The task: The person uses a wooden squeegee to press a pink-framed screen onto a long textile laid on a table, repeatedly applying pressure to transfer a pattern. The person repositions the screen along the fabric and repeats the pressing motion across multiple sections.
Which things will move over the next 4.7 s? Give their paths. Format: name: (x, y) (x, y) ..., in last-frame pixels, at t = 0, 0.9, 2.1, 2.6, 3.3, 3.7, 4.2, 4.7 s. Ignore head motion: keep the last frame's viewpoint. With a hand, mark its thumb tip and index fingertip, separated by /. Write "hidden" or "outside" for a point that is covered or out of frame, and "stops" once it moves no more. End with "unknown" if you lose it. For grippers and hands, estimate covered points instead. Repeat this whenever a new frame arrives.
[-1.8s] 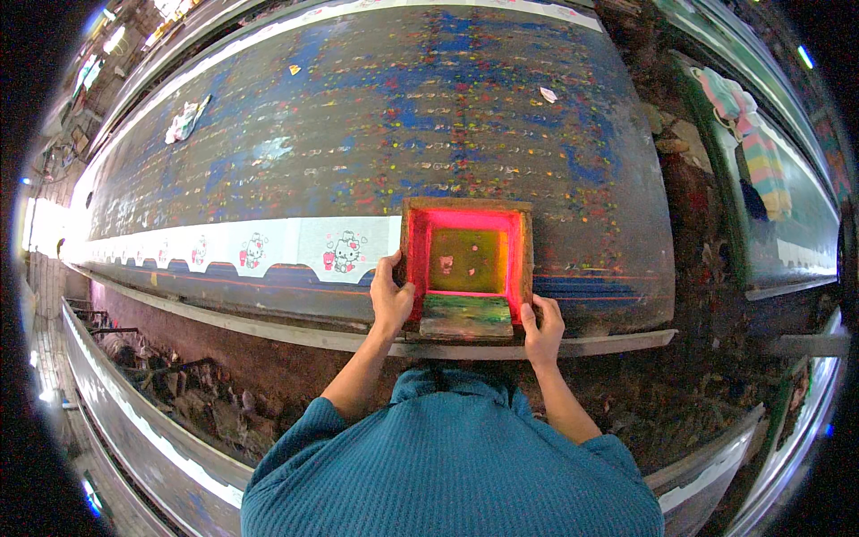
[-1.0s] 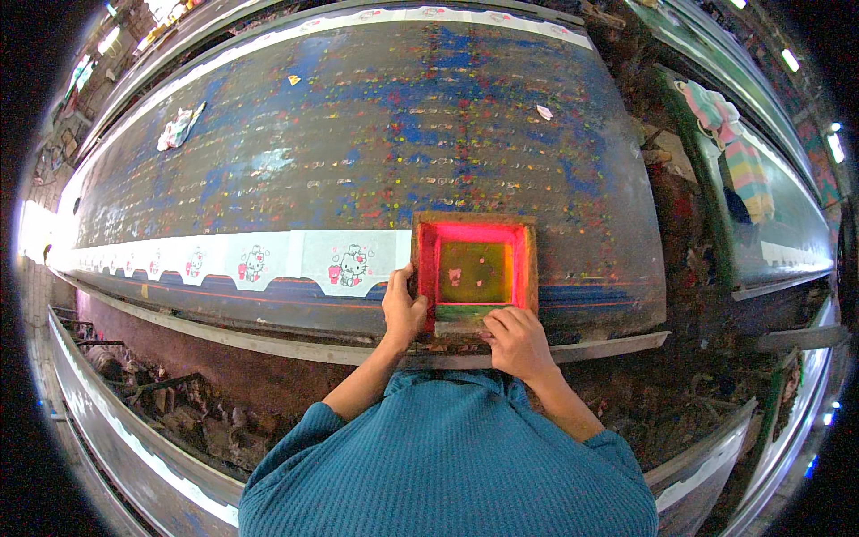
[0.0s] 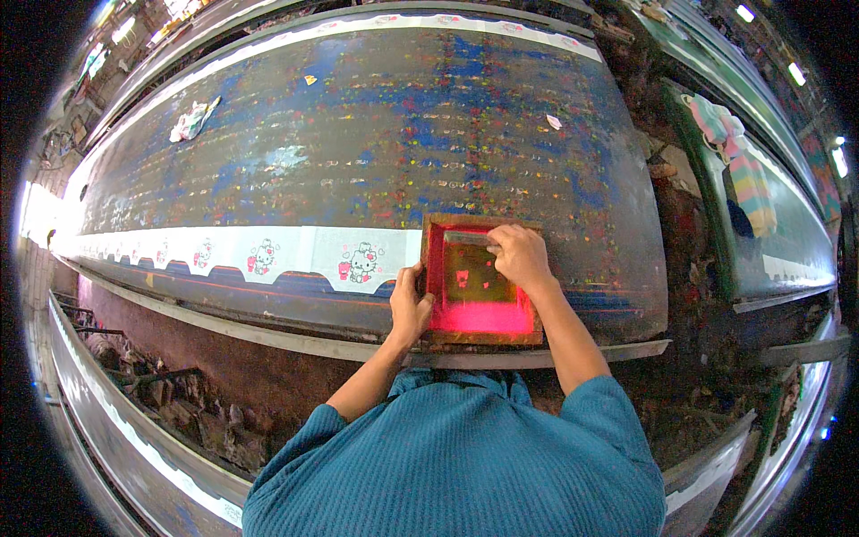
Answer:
wooden printing screen with pink ink: (482, 279) (480, 285) (691, 390) (711, 373) (738, 360) (743, 409) (742, 443) (724, 465)
wooden squeegee: (481, 240) (484, 327) (655, 416) (683, 395) (718, 375) (728, 411) (734, 434) (726, 445)
left hand: (426, 295)/(419, 265) (427, 295)/(421, 265) (665, 369)/(679, 350) (690, 348)/(703, 332) (724, 332)/(734, 320) (743, 377)/(753, 372) (752, 415)/(759, 418) (737, 445)/(740, 455)
right hand: (496, 248)/(494, 241) (543, 315)/(545, 315) (679, 442)/(675, 444) (702, 420)/(697, 423) (730, 401)/(726, 406) (727, 443)/(721, 447) (724, 464)/(715, 468) (715, 461)/(703, 467)

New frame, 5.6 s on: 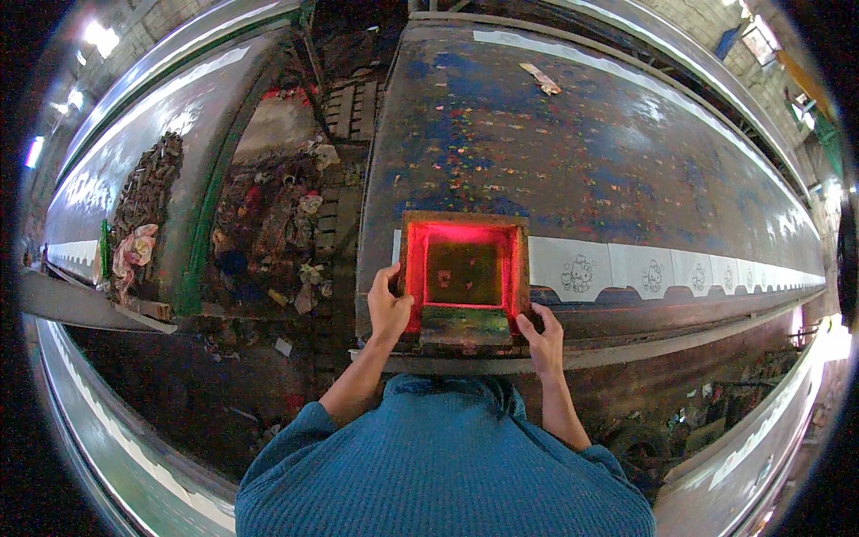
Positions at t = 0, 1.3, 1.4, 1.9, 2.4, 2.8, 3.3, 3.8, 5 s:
wooden squeegee: (464, 328) (472, 326) (472, 326) (472, 326) (472, 326) (470, 320) (471, 309) (470, 231) (471, 326)
right hand: (520, 317)/(530, 306) (530, 312)/(532, 309) (531, 308)/(533, 305) (529, 309)/(533, 303) (512, 320)/(524, 303) (488, 341)/(478, 320) (494, 320)/(481, 304) (490, 242)/(482, 231) (529, 306)/(538, 296)

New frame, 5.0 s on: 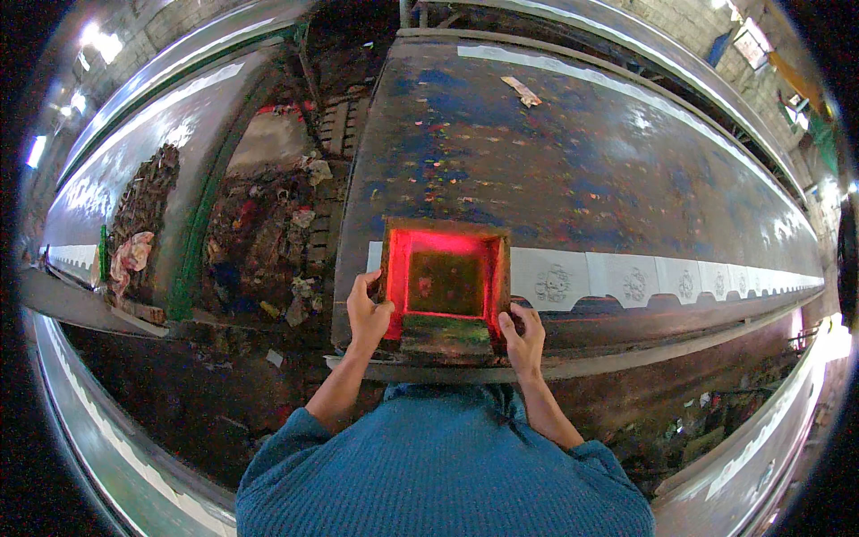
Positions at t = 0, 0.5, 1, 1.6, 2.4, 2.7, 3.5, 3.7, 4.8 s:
wooden printing screen with pink ink: (446, 286) (532, 285) (544, 293) (546, 295) (549, 294) (544, 295) stops
wooden squeegee: (446, 336) (532, 335) (547, 339) (552, 340) (552, 340) (553, 339) (551, 302) (550, 263) (564, 335)
left hand: (387, 301)/(379, 273) (475, 302)/(470, 274) (488, 311)/(482, 284) (491, 313)/(485, 286) (493, 312)/(486, 286) (494, 311)/(484, 285) (497, 309)/(486, 284) (497, 310)/(487, 284) (489, 307)/(480, 282)
right hand: (503, 315)/(514, 306) (579, 315)/(588, 306) (590, 319)/(597, 309) (592, 319)/(598, 311) (594, 318)/(604, 308) (564, 361)/(565, 337) (567, 319)/(563, 301) (568, 274)/(562, 260) (606, 321)/(608, 320)

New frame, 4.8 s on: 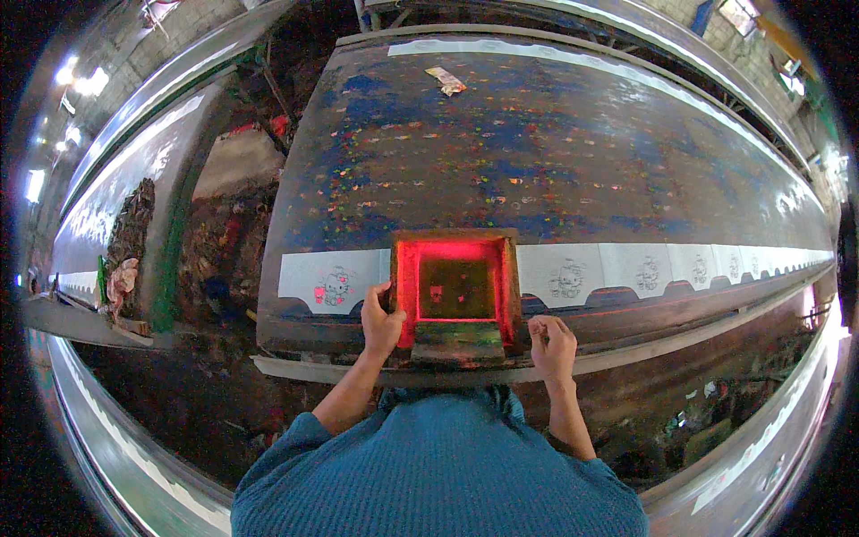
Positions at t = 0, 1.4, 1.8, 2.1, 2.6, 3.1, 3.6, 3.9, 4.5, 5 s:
wooden printing screen with pink ink: (455, 294) (458, 295) (460, 294) (459, 293) (464, 290) (560, 285) stops
wooden squeegee: (458, 341) (458, 341) (458, 341) (458, 341) (471, 342) (571, 333) (562, 334) (562, 333) (568, 331) (565, 325)
left hand: (398, 310)/(386, 285) (406, 310)/(391, 284) (410, 311)/(396, 285) (408, 312)/(393, 283) (406, 312)/(398, 281) (501, 306)/(494, 278) (496, 309)/(488, 281) (499, 309)/(489, 282) (502, 306)/(492, 282) (505, 303)/(494, 280)
right hand: (528, 324)/(534, 322) (534, 331)/(539, 323) (538, 325)/(544, 322) (535, 320)/(540, 319) (523, 325)/(533, 317) (607, 318)/(613, 308) (603, 322)/(610, 310) (605, 318)/(610, 310) (591, 349)/(593, 328) (586, 337)/(579, 319)

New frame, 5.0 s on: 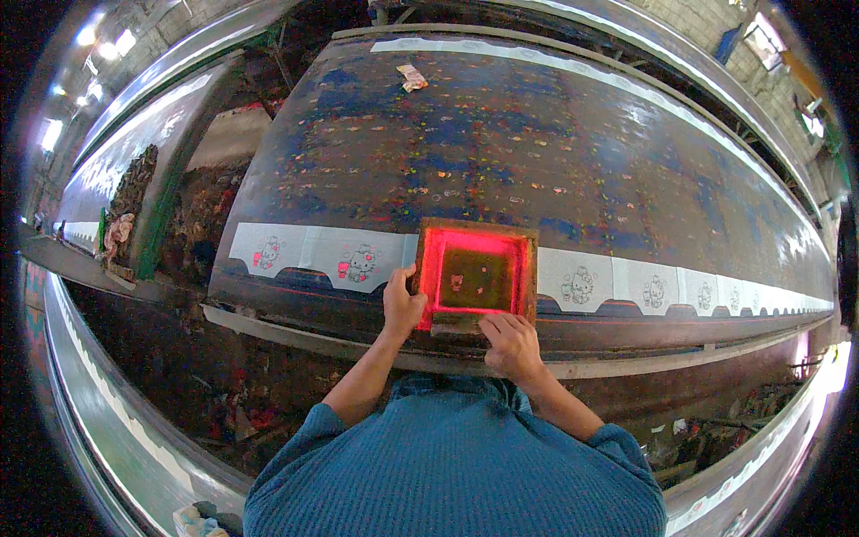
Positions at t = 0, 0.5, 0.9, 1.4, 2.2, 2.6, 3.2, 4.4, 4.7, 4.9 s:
wooden printing screen with pink ink: (475, 283) (476, 285) (475, 284) (475, 287) (568, 295) (567, 294) (562, 295) (567, 291) stops
wooden squeegee: (470, 324) (476, 241) (471, 323) (474, 328) (566, 336) (566, 334) (570, 333) (578, 254) (579, 323) (583, 330)
left hand: (419, 293)/(411, 269) (421, 293)/(412, 267) (422, 293)/(413, 267) (418, 294)/(411, 268) (512, 304)/(507, 278) (511, 305)/(504, 279) (514, 307)/(505, 278) (519, 306)/(511, 279) stops
right hand: (491, 340)/(484, 319) (494, 256)/(493, 246) (488, 344)/(482, 321) (533, 317)/(541, 312) (610, 325)/(615, 317) (612, 328)/(616, 318) (588, 358)/(593, 336) (590, 265)/(588, 255) (590, 335)/(587, 321) (591, 349)/(590, 332)

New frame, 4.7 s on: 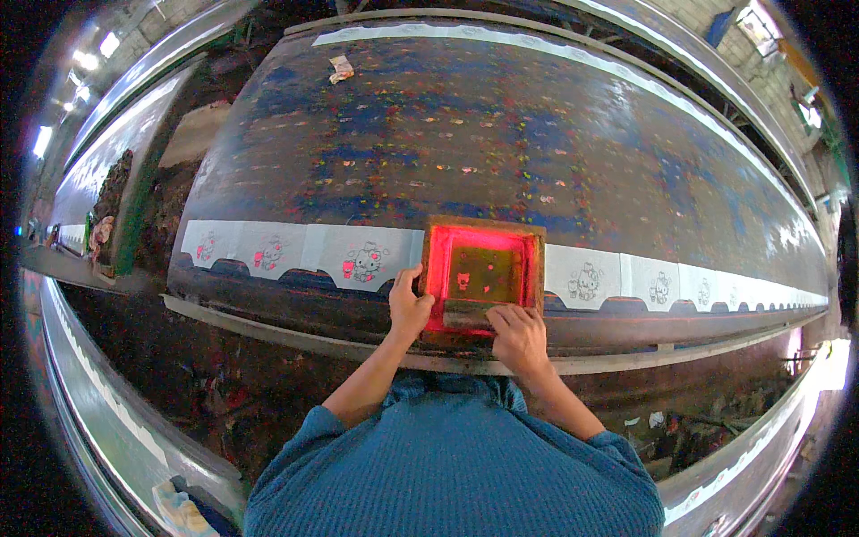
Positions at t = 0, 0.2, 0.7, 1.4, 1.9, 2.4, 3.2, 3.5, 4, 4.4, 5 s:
wooden printing screen with pink ink: (482, 283) (482, 283) (495, 281) (574, 292) stops
wooden squeegee: (481, 314) (482, 323) (499, 327) (585, 331) (587, 330) (587, 330) (582, 325) (581, 328) (577, 240) (571, 319) (569, 328)
left hand: (427, 295)/(418, 268) (427, 295)/(418, 269) (438, 294)/(430, 267) (519, 305)/(512, 277) (516, 306)/(507, 277) (519, 305)/(512, 278) stops
right hand: (498, 328)/(492, 312) (496, 344)/(493, 325) (547, 310)/(557, 304) (617, 322)/(622, 309) (615, 331)/(620, 310) (618, 327)/(622, 310) (597, 340)/(594, 323) (601, 336)/(597, 323) (594, 255)/(594, 247) (594, 324)/(591, 313) (633, 313)/(632, 310)

